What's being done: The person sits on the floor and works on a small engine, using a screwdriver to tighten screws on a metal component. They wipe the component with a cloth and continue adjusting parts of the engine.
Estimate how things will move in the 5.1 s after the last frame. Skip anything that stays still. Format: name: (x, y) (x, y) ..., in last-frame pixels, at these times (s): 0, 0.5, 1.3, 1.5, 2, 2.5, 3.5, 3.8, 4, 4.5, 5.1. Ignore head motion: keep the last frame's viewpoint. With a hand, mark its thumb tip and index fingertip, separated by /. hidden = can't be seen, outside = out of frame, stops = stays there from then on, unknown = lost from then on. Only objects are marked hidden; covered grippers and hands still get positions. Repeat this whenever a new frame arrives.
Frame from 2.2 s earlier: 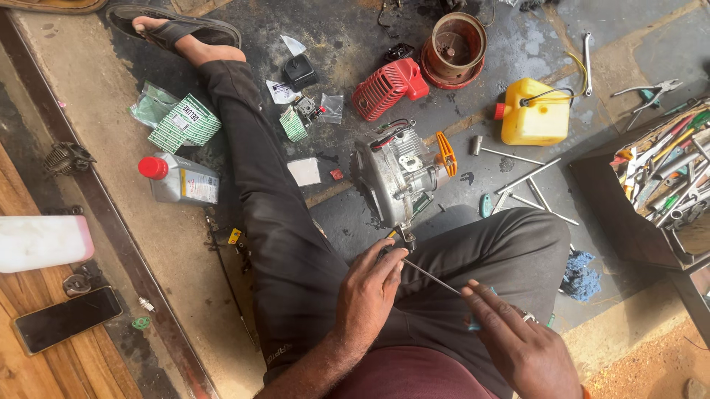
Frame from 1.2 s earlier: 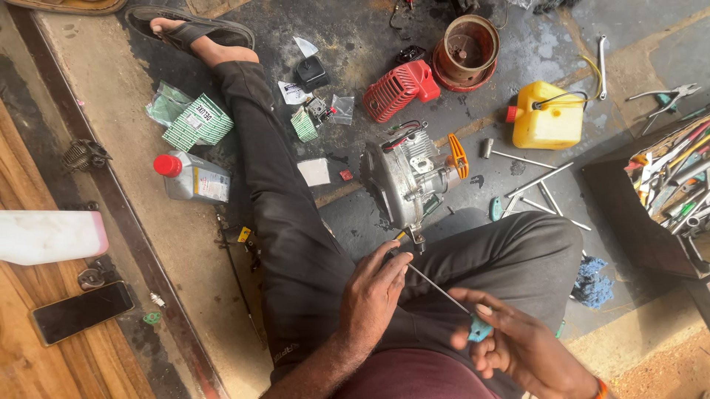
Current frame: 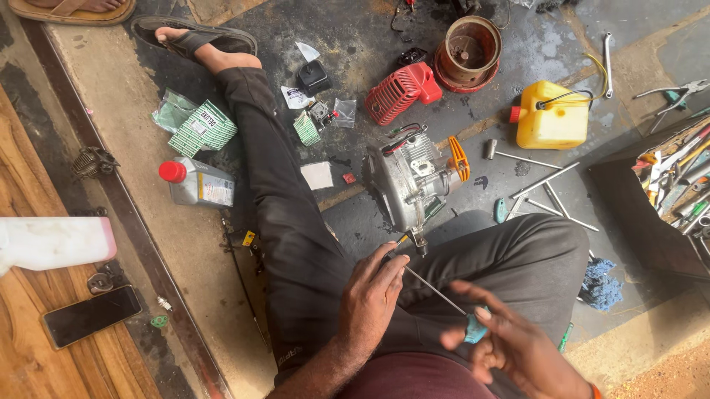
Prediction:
teal T-handle screwdriver: (449, 301) (453, 293) (443, 322) (441, 321) (456, 322) (453, 320) (449, 284) (446, 276) (444, 277) (465, 255) (469, 242)
small black engine part: (394, 259) (393, 256) (401, 273) (406, 276) (412, 292) (417, 288) (392, 259) (382, 248) (386, 241) (399, 223) (404, 209)
left hand: (402, 272)/(403, 255) (403, 271)/(403, 254) (414, 282)/(409, 255) (418, 286)/(408, 260) (427, 293)/(413, 276) (429, 296)/(421, 271) (406, 269)/(408, 251) (399, 263)/(401, 247) (397, 259)/(401, 242) (409, 233)/(414, 215) (406, 221)/(420, 203)
right hand: (482, 316)/(454, 287) (474, 319)/(475, 278) (471, 339)/(464, 304) (451, 352)/(444, 320) (473, 348)/(464, 332) (456, 336)/(448, 344) (472, 301)/(482, 265) (468, 322)/(480, 277) (477, 282)/(444, 266) (480, 287)/(488, 242) (514, 253)/(503, 226)

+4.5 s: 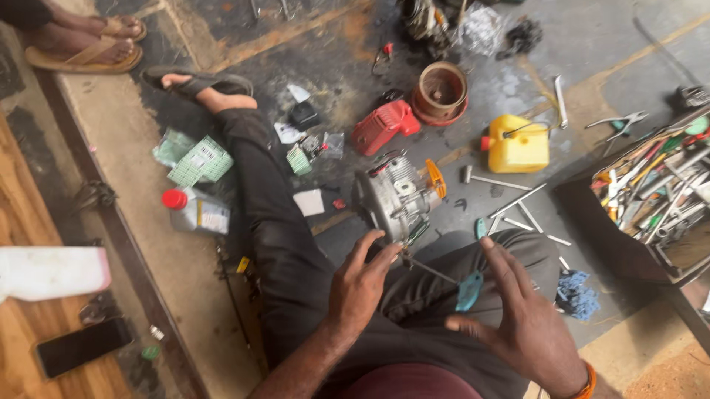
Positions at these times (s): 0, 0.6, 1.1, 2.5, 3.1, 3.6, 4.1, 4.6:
teal T-handle screwdriver: (445, 277) (448, 267) (461, 250) (447, 237) (448, 247) (446, 248) (432, 280) (444, 286)
small black engine part: (383, 250) (386, 237) (393, 221) (383, 209) (388, 212) (390, 213) (393, 252) (394, 257)
left hand: (392, 260)/(395, 242) (388, 249)/(400, 231) (401, 232)/(409, 214) (389, 229)/(397, 209) (393, 227)/(400, 207) (395, 228)/(402, 208) (402, 256)/(392, 243) (403, 261)/(387, 247)
right hand: (461, 305)/(465, 264) (488, 271)/(477, 248) (473, 273)/(491, 235) (462, 256)/(478, 214) (467, 286)/(505, 215) (478, 248)/(458, 232) (454, 292)/(441, 280) (474, 302)/(463, 299)

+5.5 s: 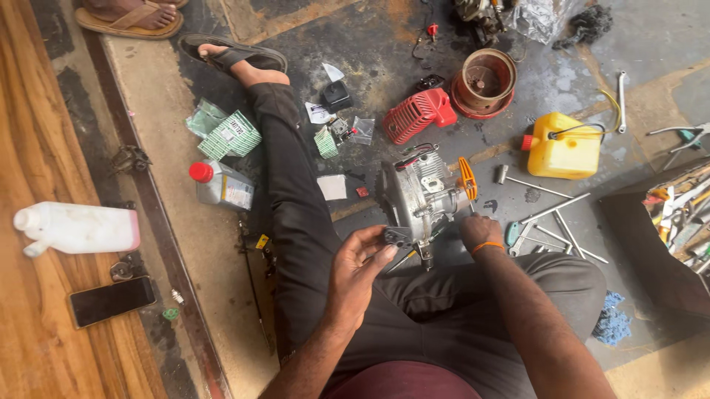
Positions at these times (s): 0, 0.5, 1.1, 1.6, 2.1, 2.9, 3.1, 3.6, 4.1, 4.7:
small black engine part: (397, 235) (419, 232) (435, 227) (434, 223) (438, 225) (432, 225) (432, 225) (432, 225) (432, 227) (438, 227)
left hand: (391, 250)/(388, 229) (426, 244)/(419, 222) (439, 237)/(434, 213) (434, 240)/(427, 210) (435, 241)/(431, 212) (432, 241)/(426, 216) (435, 240)/(425, 217) (433, 240)/(424, 217) (434, 242)/(425, 217) (437, 241)/(430, 216)
right hand: (470, 229)/(469, 229) (502, 237)/(492, 227) (451, 242)/(453, 229) (445, 237)/(452, 227) (450, 232)/(458, 232) (436, 231)/(451, 240) (440, 229)/(450, 239) (440, 237)/(453, 227) (440, 232)/(452, 232) (446, 237)/(453, 230)

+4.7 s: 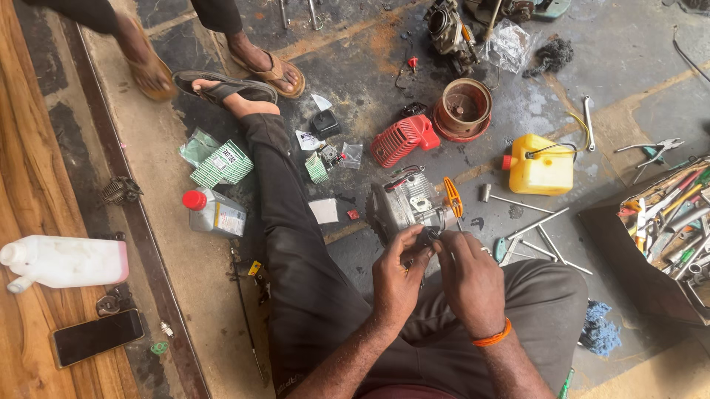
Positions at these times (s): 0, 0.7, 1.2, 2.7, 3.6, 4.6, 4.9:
small black engine part: (427, 236) (423, 235) (425, 236) (432, 239) (428, 241) (410, 244) (377, 224)
left hand: (428, 251)/(419, 227) (425, 249)/(418, 225) (425, 251)/(417, 227) (431, 252)/(430, 223) (429, 256)/(426, 229) (419, 246)/(415, 220) (363, 229)/(375, 214)
right hand: (436, 245)/(442, 237) (433, 246)/(438, 233) (433, 243)/(444, 243) (440, 242)/(452, 248) (441, 241)/(449, 256) (460, 233)/(456, 261) (463, 219)/(476, 219)

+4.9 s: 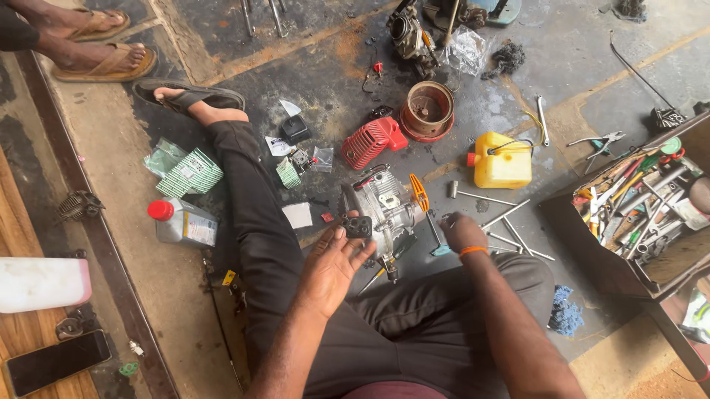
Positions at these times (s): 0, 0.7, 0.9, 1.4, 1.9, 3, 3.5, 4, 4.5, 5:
teal T-handle screwdriver: (436, 236) (465, 224) (459, 250) (432, 271) (437, 267) (435, 267) (434, 272) (434, 266) (410, 286) (468, 291)
small black engine part: (357, 227) (371, 227) (376, 225) (384, 229) (385, 227) (384, 226) (386, 228) (385, 231) (387, 238) (381, 237)
left hand: (343, 232)/(355, 218) (387, 233)/(377, 215) (392, 228)/(380, 208) (402, 232)/(389, 212) (400, 235)/(386, 208) (399, 234)/(384, 210) (402, 234)/(388, 209) (398, 239)/(384, 214) (399, 245)/(386, 223) (394, 245)/(391, 223)
right hand: (441, 220)/(454, 219) (489, 214)/(464, 218) (475, 264)/(470, 246) (451, 275)/(440, 246) (443, 299)/(438, 249) (478, 267)/(452, 252) (471, 272)/(446, 260) (471, 285)/(452, 259) (447, 304)/(433, 283) (479, 309)/(477, 288)

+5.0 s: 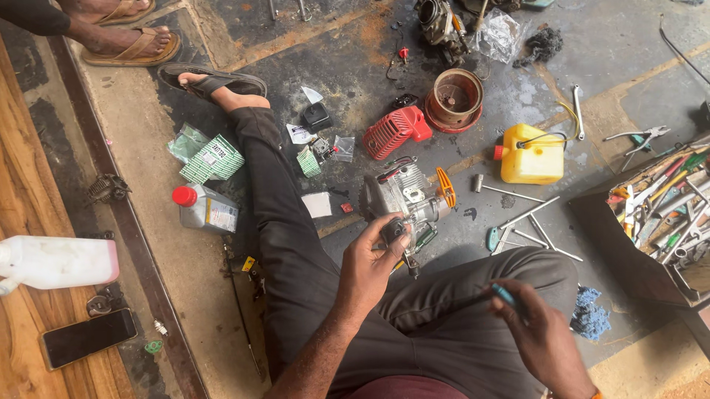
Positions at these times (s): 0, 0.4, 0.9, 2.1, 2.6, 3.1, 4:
teal T-handle screwdriver: (488, 293) (479, 262) (464, 261) (463, 269) (461, 266) (459, 265) (450, 264)
right hand: (492, 306)/(490, 284) (502, 290)/(510, 263) (490, 291)/(497, 268) (500, 281)/(479, 268) (484, 298)/(485, 261) (483, 310)/(489, 270) (489, 289)/(466, 290)

